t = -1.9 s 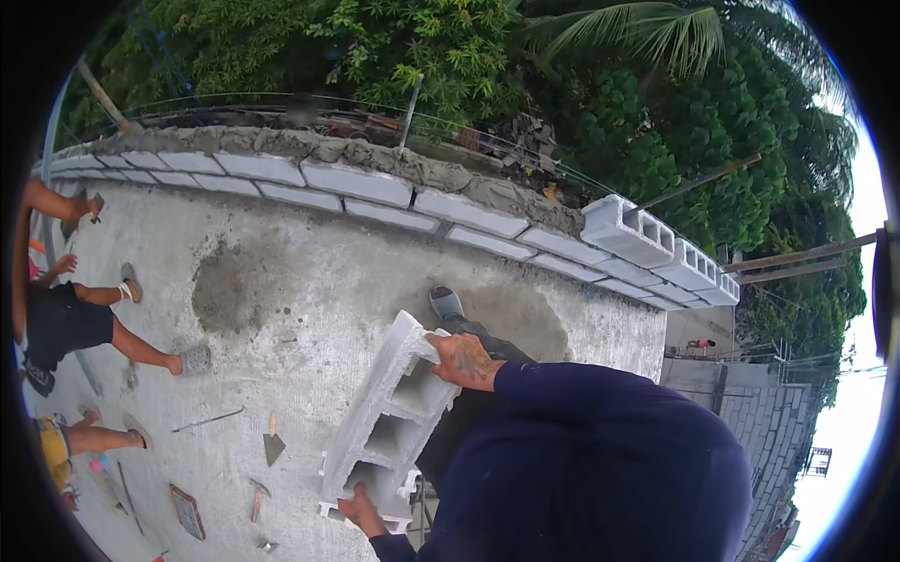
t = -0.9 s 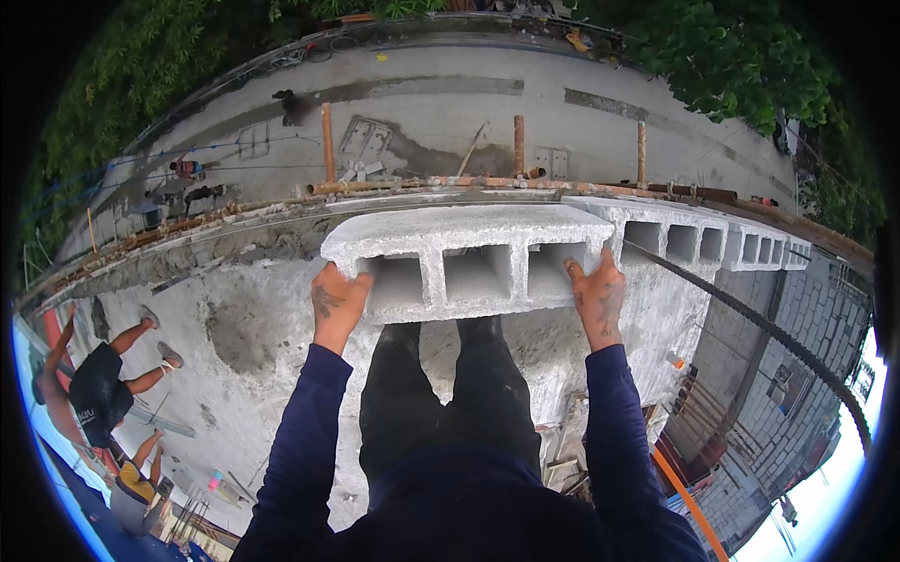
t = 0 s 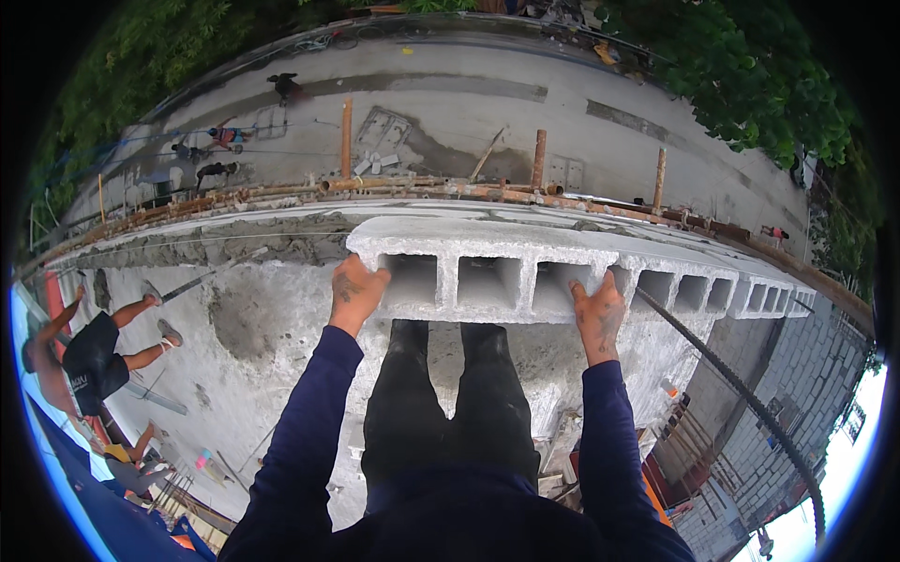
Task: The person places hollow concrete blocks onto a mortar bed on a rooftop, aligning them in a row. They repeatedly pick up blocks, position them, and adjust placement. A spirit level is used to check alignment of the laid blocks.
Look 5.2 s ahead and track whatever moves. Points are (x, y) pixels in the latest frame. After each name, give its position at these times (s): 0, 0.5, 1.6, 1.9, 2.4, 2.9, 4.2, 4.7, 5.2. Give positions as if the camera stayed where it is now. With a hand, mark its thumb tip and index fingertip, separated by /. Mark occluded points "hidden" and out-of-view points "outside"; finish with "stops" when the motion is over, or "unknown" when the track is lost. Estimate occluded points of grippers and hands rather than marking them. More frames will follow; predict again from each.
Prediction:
left hand: (383, 271)/(363, 270) (383, 275)/(363, 274) (391, 261)/(373, 268) (387, 262)/(367, 269) (385, 260)/(364, 268) (385, 260)/(364, 267) (393, 267)/(360, 249) (391, 263)/(359, 244) (386, 262)/(351, 244)
right hand: (574, 286)/(603, 276) (573, 290)/(603, 278) (575, 268)/(603, 273) (571, 273)/(596, 277) (571, 269)/(595, 271) (573, 268)/(597, 270) (580, 282)/(606, 263) (574, 281)/(596, 262) (569, 281)/(597, 263)

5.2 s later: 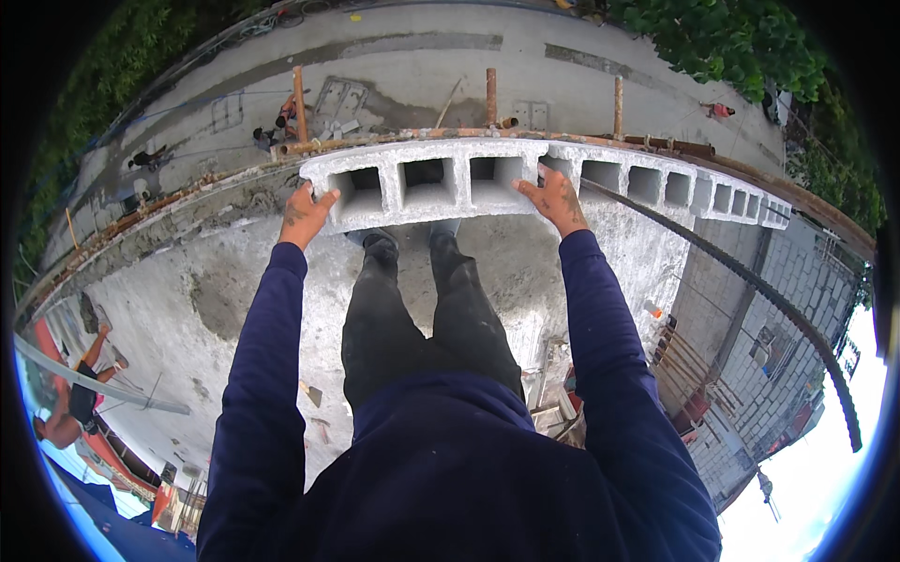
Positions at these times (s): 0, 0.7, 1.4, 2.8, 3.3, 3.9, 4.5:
gray three-cell hollow concrete block: (425, 181) (434, 179) (432, 186) (431, 183) (432, 181) (429, 180) (618, 194)
left hand: (337, 191)/(306, 184) (341, 186)/(314, 184) (341, 190)/(316, 186) (340, 187)/(315, 184) (340, 187)/(316, 184) (339, 186)/(314, 182) (366, 245)/(359, 239)
right hand: (514, 183)/(543, 167) (522, 178)/(547, 163) (523, 183)/(546, 171) (518, 182)/(543, 170) (521, 182)/(544, 168) (518, 182)/(543, 166) (550, 137)/(566, 139)

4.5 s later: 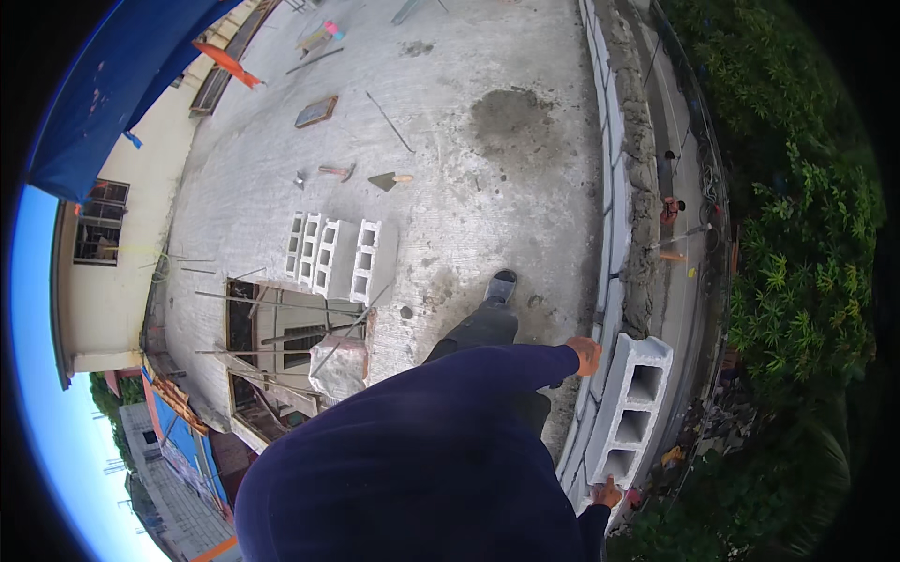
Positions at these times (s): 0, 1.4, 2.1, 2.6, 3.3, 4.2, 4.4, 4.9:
gray three-cell hollow concrete block: (295, 243) (295, 243) (295, 243) (301, 242) (266, 205) (486, 231) (594, 215) (740, 226)
left hand: (599, 366)/(599, 355) (461, 317)/(470, 330) (294, 275)/(295, 291) (298, 270)/(300, 277) (287, 212)/(297, 226) (515, 122)/(533, 117) (589, 100)/(601, 96) (716, 120)/(719, 117)
right hand: (610, 476)/(604, 485) (385, 124)/(394, 123) (312, 217)/(322, 205) (316, 213)/(320, 208) (250, 187)/(247, 190) (460, 357)/(468, 376) (566, 374)/(573, 397) (706, 360)/(700, 382)

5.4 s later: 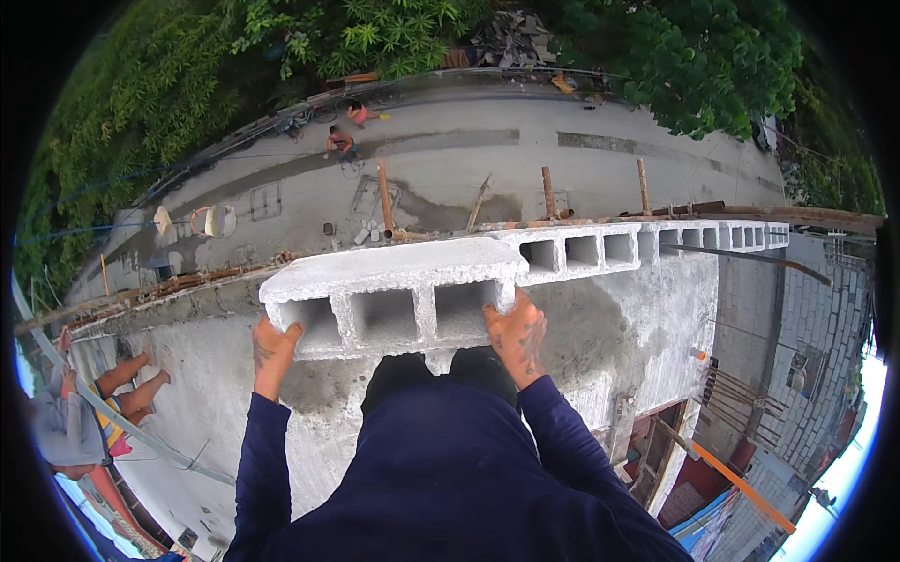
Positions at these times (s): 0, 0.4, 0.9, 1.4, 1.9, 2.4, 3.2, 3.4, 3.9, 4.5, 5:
gray three-cell hollow concrete block: (390, 301) (393, 297) (400, 287) (403, 284) stops
left hand: (297, 325)/(291, 316) (311, 318)/(304, 308) (330, 309)/(320, 301) (336, 304)/(326, 299) (339, 302)/(329, 297) (342, 301)/(332, 294) (344, 289)/(329, 288) stops
right hand: (489, 307)/(509, 292) (482, 304)/(503, 284) (474, 288)/(493, 273) (474, 284)/(492, 271) (474, 281)/(491, 267) (471, 276)/(495, 265) stops

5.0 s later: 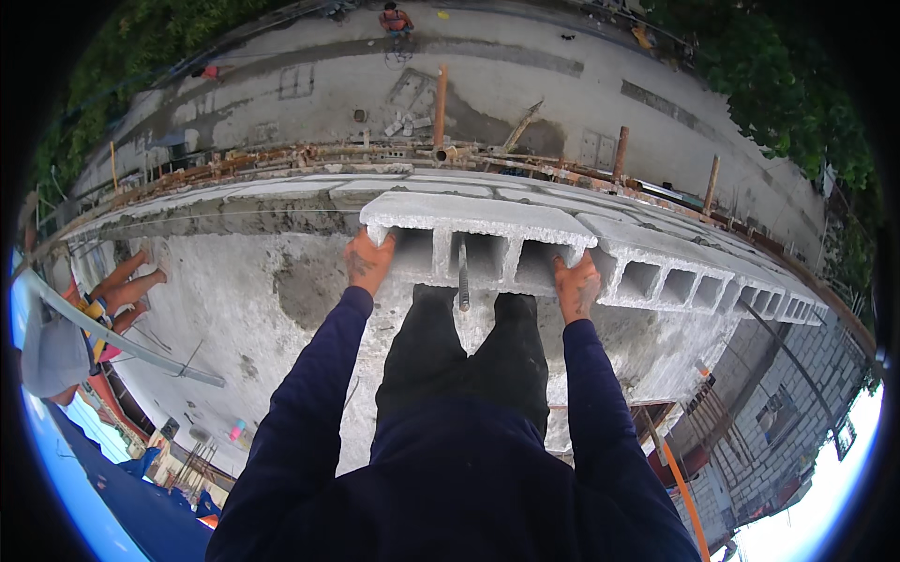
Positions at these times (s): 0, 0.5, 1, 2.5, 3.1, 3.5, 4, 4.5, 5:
right hand: (556, 258)/(584, 252) (558, 255)/(587, 248) (554, 258)/(580, 252) (555, 260)/(583, 245) (557, 257)/(585, 244) (558, 254)/(584, 244) (488, 274)/(506, 290) (493, 257)/(506, 273) (581, 263)/(587, 282)

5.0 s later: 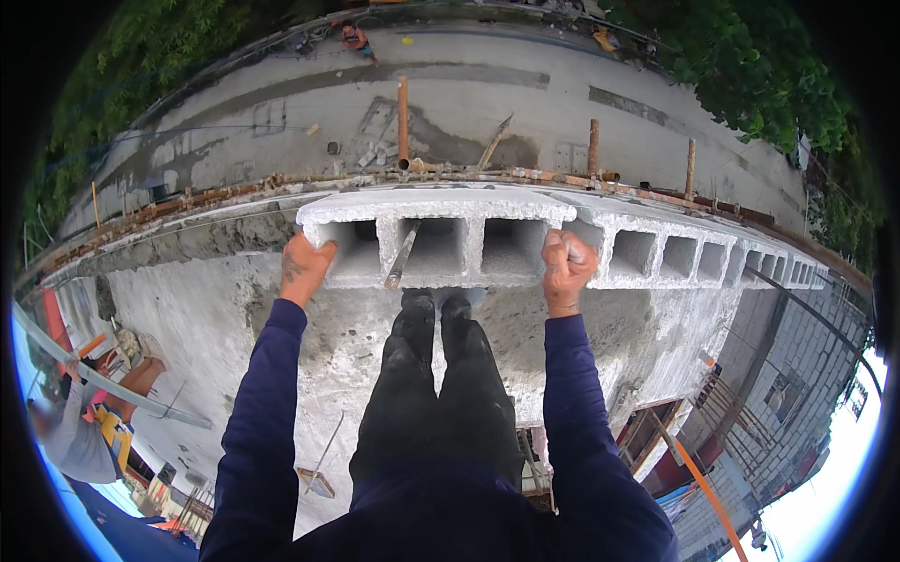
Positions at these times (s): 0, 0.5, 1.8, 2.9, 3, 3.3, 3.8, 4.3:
left hand: (331, 240)/(323, 230) (330, 242)/(321, 230) (336, 241)/(324, 231) (339, 248)/(318, 234) (339, 247)/(319, 234) (340, 243)/(319, 230) (268, 257)/(264, 254) (327, 365)/(326, 368)
right hand: (559, 237)/(570, 260) (539, 241)/(554, 263) (528, 255)/(540, 272) (542, 257)/(568, 257) (543, 257)/(569, 257) (541, 252)/(569, 252) (616, 273)/(621, 288) (560, 365)/(571, 365)

